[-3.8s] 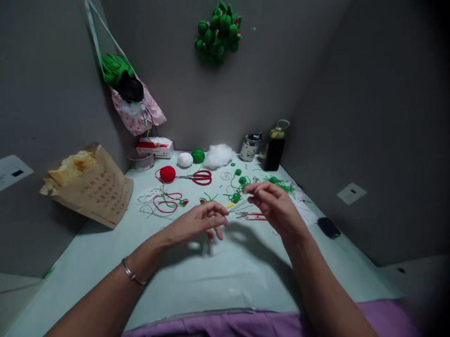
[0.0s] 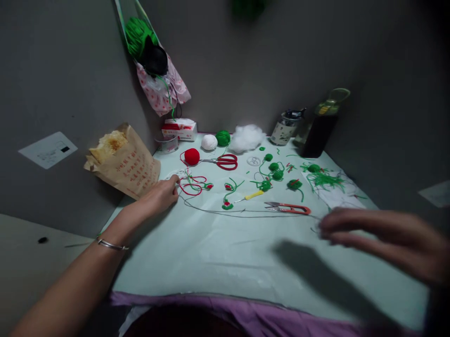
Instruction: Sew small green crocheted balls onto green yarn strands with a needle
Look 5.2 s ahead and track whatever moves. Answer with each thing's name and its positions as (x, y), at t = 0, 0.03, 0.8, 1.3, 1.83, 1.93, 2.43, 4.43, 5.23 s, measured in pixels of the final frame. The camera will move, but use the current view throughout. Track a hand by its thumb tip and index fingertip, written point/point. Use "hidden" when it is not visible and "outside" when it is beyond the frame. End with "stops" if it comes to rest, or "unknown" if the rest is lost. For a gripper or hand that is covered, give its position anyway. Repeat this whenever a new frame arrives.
dark green yarn strand: (229, 214) (229, 214) (270, 248) (269, 247) (270, 248) (271, 249) (268, 250) (247, 203) (257, 203)
sewing needle: hidden hidden (235, 255) (235, 255) (235, 255) (235, 255) (235, 255) (205, 220) (229, 225)
left hand: (178, 194)/(183, 187) (179, 195)/(185, 187) (231, 202)/(233, 196) (232, 197)/(232, 185) (234, 195)/(233, 206) (236, 194)/(236, 204) (235, 201)/(240, 202) (206, 219)/(199, 215) (227, 228)/(226, 232)

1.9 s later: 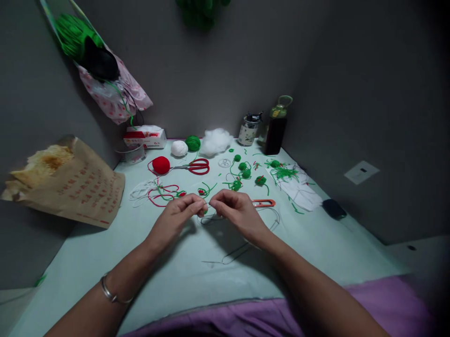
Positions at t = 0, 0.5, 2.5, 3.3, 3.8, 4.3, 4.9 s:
dark green yarn strand: (239, 248) (238, 250) (215, 207) (223, 206) (222, 207) (223, 207) (217, 209)
sewing needle: (209, 262) (209, 262) (172, 234) (199, 233) (196, 231) (198, 242) (197, 240)
left hand: (204, 200)/(205, 210) (205, 207)/(210, 207) (172, 233)/(165, 230) (196, 237)/(196, 241) (197, 231)/(199, 229) (196, 244)/(187, 247) (187, 241)/(186, 237)
right hand: (209, 202)/(211, 210) (209, 207)/(208, 215) (270, 186)/(264, 181) (206, 234)/(204, 244) (198, 249)/(197, 250) (204, 242)/(201, 246) (209, 241)/(205, 249)

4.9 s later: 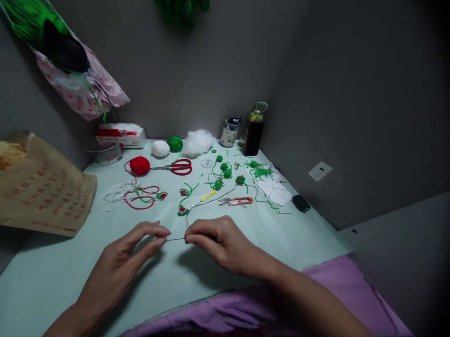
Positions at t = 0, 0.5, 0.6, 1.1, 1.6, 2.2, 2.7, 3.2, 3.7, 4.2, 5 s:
small green crocheted ball: (240, 180) (240, 180) (240, 180) (240, 180) (240, 180) (240, 180) (240, 180) (240, 180) (240, 180) (240, 180) (217, 192)
dark green yarn strand: (197, 208) (197, 208) (197, 208) (196, 207) (195, 209) (186, 216) (153, 217) (190, 229) (198, 211) (224, 225) (211, 225)
sewing needle: (176, 240) (177, 242) (174, 246) (180, 246) (177, 244) (182, 234) (221, 220) (249, 206) (261, 206) (290, 182) (220, 183)
left hand: (165, 241)/(165, 238) (167, 242)/(167, 254) (172, 239)/(173, 246) (176, 247)/(176, 249) (173, 244)/(167, 250) (158, 230)/(158, 221) unknown
right hand: (187, 239)/(183, 247) (185, 243)/(184, 249) (182, 258)/(179, 265) (184, 246)/(185, 252) (178, 250)/(177, 254) (192, 233)/(191, 243) (224, 223)/(222, 231) (254, 204)/(254, 214) (266, 207)/(265, 215) (289, 174)/(290, 177) (220, 186)/(226, 185)

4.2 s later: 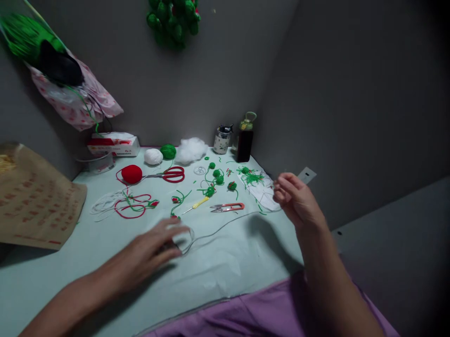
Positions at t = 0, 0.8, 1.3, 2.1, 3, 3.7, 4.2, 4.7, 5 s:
small green crocheted ball: (232, 186) (208, 198) (202, 215) (178, 202) (182, 206) (186, 214) (188, 215) (192, 220) (192, 223)
dark green yarn strand: (214, 232) (200, 232) (204, 231) (173, 238) (174, 239) (173, 238) (173, 242) stops
sewing needle: (275, 188) (210, 190) (216, 184) (188, 203) (183, 212) (189, 212) (191, 214) hidden hidden
left hand: (180, 246)/(182, 241) (211, 203)/(207, 196) (199, 207)/(200, 207) (172, 197)/(174, 196) (180, 208)/(177, 197) (185, 217)/(183, 202) (187, 219)/(185, 205) (188, 226)/(186, 210) (190, 227)/(188, 212)
right hand: (273, 181)/(275, 183) (209, 193)/(215, 192) (218, 176)/(223, 180) (192, 203)/(188, 206) (182, 214)/(185, 220) (185, 217)/(192, 222) (186, 221)/(189, 222) stops

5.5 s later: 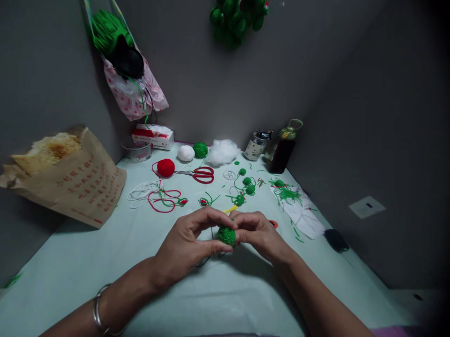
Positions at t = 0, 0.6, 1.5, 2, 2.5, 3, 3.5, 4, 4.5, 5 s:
small green crocheted ball: (226, 237) (225, 232) (222, 219) (222, 224) (221, 225) (224, 231) (221, 228) stops
left hand: (234, 248)/(232, 226) (232, 245)/(229, 221) (226, 227)/(222, 208) (227, 236)/(224, 213) (227, 236)/(224, 214) (231, 242)/(229, 221) (227, 238)/(226, 220) (226, 234)/(225, 218) (229, 239)/(228, 221) (227, 236)/(228, 222)
right hand: (231, 237)/(229, 234) (232, 235)/(231, 233) (229, 227)/(229, 233) (231, 231)/(228, 233) (231, 235)/(227, 236) (230, 236)/(230, 240) (222, 230)/(223, 229) (220, 229)/(221, 228) (222, 233)/(224, 234) (224, 231)/(221, 222)

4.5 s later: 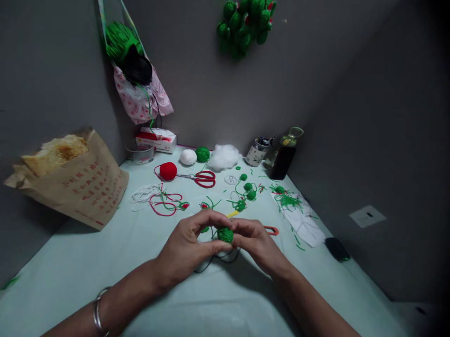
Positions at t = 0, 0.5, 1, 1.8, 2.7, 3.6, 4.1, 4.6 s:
small green crocheted ball: (225, 235) (223, 233) (221, 224) (224, 232) (208, 225) (216, 232) (207, 212) (211, 212)
dark green yarn strand: (213, 259) (212, 258) (214, 255) (213, 257) (215, 250) (216, 258) (214, 252) (238, 239)
sewing needle: hidden hidden (228, 231) hidden (231, 210) (220, 224) (237, 211) (257, 196)
left hand: (231, 245)/(231, 227) (229, 242)/(230, 227) (227, 231)/(223, 211) (233, 244)/(227, 223) (213, 233)/(214, 220) (223, 240)/(221, 221) (211, 211)/(215, 196) (216, 216)/(218, 203)
right hand: (224, 239)/(226, 240) (226, 237)/(223, 228) (228, 236)/(222, 235) (229, 240)/(229, 241) (235, 214)/(231, 209) (220, 228)/(219, 234) unknown

